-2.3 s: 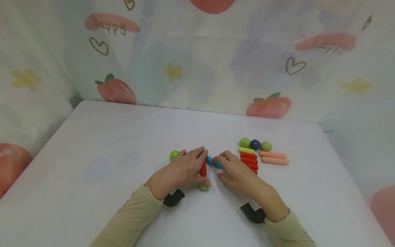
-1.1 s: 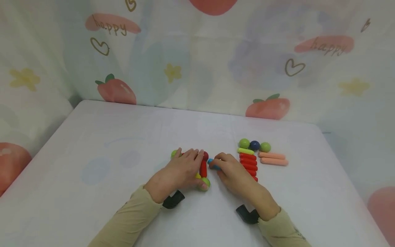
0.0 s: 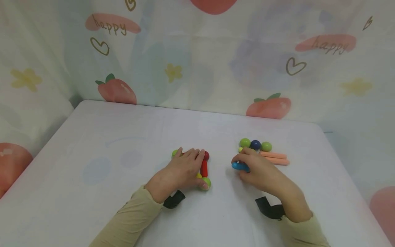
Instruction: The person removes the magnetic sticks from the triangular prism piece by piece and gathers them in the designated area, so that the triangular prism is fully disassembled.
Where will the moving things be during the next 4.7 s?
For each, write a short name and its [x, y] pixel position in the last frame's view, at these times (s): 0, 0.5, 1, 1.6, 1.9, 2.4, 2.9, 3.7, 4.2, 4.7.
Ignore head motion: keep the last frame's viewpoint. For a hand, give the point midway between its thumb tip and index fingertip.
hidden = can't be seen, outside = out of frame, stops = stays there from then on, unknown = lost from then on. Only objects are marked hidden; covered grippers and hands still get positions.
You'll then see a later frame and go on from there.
short blue magnetic stick: [240, 166] [249, 165] [247, 177] [244, 184] stops
green magnetic ball: [206, 184] [206, 184] [208, 178] [210, 178] [215, 174] [215, 174] [214, 175] [217, 177] [236, 155] [263, 138]
dark red magnetic ball: [206, 156] [206, 156] [202, 151] [200, 152] stops
left hand: [213, 169] [213, 169] [212, 163] [208, 163] [206, 162] [209, 167] stops
right hand: [242, 170] [248, 166] [250, 179] [248, 184] [240, 175] [218, 176] [218, 176] [221, 179] [239, 157] [265, 139]

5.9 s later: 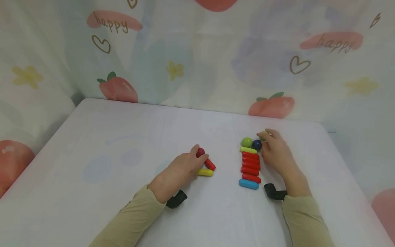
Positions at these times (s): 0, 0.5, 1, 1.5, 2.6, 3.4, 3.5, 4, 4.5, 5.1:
short red magnetic stick: [210, 164] [210, 164] [210, 164] [209, 162] [209, 162] [212, 164] [214, 162] [237, 157] [251, 174] [250, 187]
right hand: [267, 140] [266, 143] [275, 135] [254, 140] [216, 168] [220, 170] [222, 169] [241, 157] [252, 176] [252, 189]

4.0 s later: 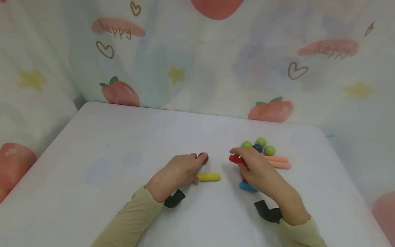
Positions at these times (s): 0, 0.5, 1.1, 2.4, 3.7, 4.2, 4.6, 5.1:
short red magnetic stick: [237, 160] [251, 177] [250, 190] hidden [253, 193] stops
long yellow magnetic stick: [208, 177] [208, 177] [208, 177] [208, 177] [204, 178] [211, 177] [231, 165] [258, 157]
right hand: [241, 160] [251, 179] [252, 192] [238, 182] [212, 181] [220, 179] [239, 168] [266, 160]

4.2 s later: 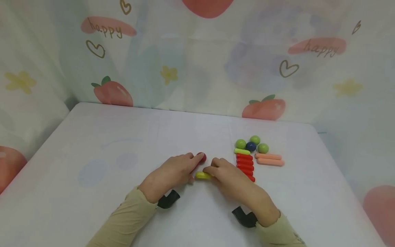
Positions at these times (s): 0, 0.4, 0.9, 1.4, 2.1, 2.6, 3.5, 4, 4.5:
long yellow magnetic stick: [205, 176] [224, 163] [251, 155] [266, 160] [268, 167] stops
dark red magnetic ball: [201, 158] [201, 158] [201, 158] [201, 158] [201, 158] [202, 159] [213, 166] [215, 170] [215, 171]
right hand: [214, 178] [232, 167] [259, 158] [271, 163] [276, 168] [277, 167] [229, 165] [217, 174] [216, 175]

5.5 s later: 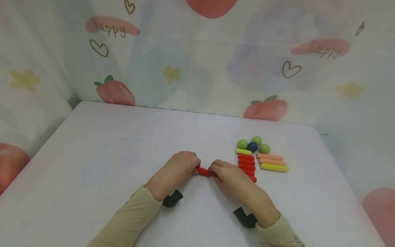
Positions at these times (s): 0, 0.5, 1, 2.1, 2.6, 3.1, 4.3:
dark red magnetic ball: [215, 173] [228, 161] [248, 142] [245, 135] [246, 136] stops
right hand: [217, 176] [231, 163] [249, 146] [248, 138] [242, 140] [212, 169] [206, 172]

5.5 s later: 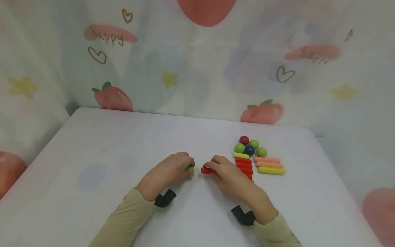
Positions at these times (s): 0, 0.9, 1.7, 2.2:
short red magnetic stick: [208, 170] hidden [243, 195] [242, 200]
green magnetic ball: [191, 169] [206, 158] [225, 140] [232, 139]
left hand: [199, 171] [215, 159] [235, 140] [241, 138]
right hand: [214, 172] [243, 179] [245, 197] [244, 202]

